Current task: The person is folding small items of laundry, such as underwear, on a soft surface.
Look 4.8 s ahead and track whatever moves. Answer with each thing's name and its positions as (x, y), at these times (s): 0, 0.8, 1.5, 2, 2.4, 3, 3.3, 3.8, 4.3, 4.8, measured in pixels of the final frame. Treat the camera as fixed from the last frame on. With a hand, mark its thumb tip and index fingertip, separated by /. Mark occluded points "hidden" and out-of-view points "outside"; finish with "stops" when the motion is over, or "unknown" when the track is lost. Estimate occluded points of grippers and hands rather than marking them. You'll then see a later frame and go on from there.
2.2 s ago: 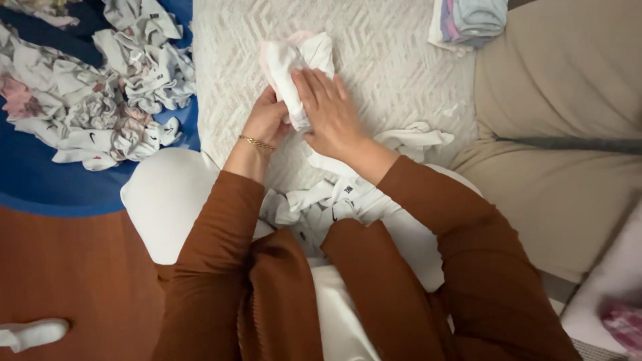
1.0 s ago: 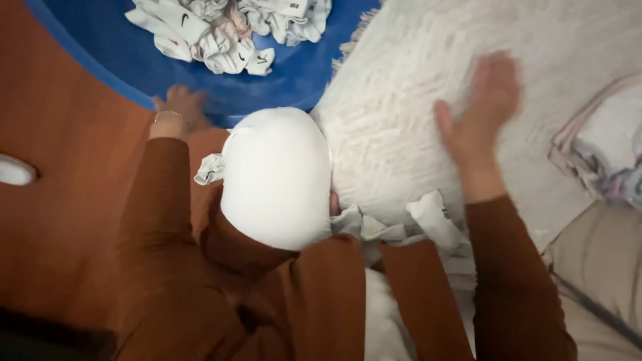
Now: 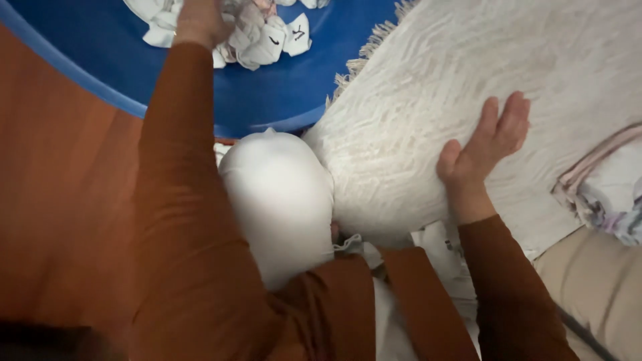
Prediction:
peach underwear with gray waistband: (263, 6) outside (257, 67) (405, 261) (512, 314) (479, 210) (482, 219) (471, 195) (489, 236) (479, 253)
left hand: (234, 28)/(227, 4) (247, 30)/(245, 19) (194, 90)/(178, 79) (377, 210)/(410, 186) (463, 252)/(456, 227) unknown
right hand: (454, 136)/(494, 99) (463, 136)/(508, 98) (377, 106)/(416, 65) (428, 322)/(424, 273) outside (536, 267)/(546, 253) (515, 241)/(520, 242) (466, 218)/(479, 213) (508, 240)/(510, 237) (511, 236)/(523, 240)

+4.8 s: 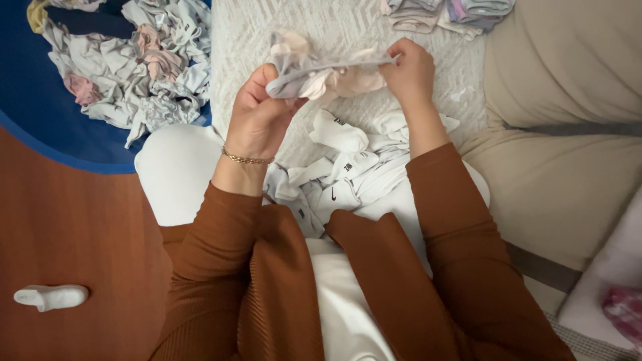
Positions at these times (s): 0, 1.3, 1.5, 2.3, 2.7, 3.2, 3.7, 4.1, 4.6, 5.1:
peach underwear with gray waistband: (329, 74) (318, 101) (313, 92) (294, 104) (320, 174) (285, 105) (309, 87) (340, 135) (313, 93) (283, 130)
left hand: (291, 101)/(275, 90) (256, 93)/(243, 45) (197, 89)/(203, 59) (224, 84)/(249, 76) (228, 72)/(242, 73) (199, 77)/(192, 46) (244, 91)/(221, 77) (314, 105)/(319, 108) (203, 99)/(195, 81) (141, 134)/(132, 123)
right hand: (383, 63)/(391, 57) (393, 63)/(381, 66) (417, 55)/(408, 56) (355, 63)/(346, 65) (343, 126)/(342, 121) (384, 161)/(387, 155) (395, 144)/(400, 142) (384, 126)/(381, 123) (407, 149)/(411, 126) (438, 115)/(428, 104)

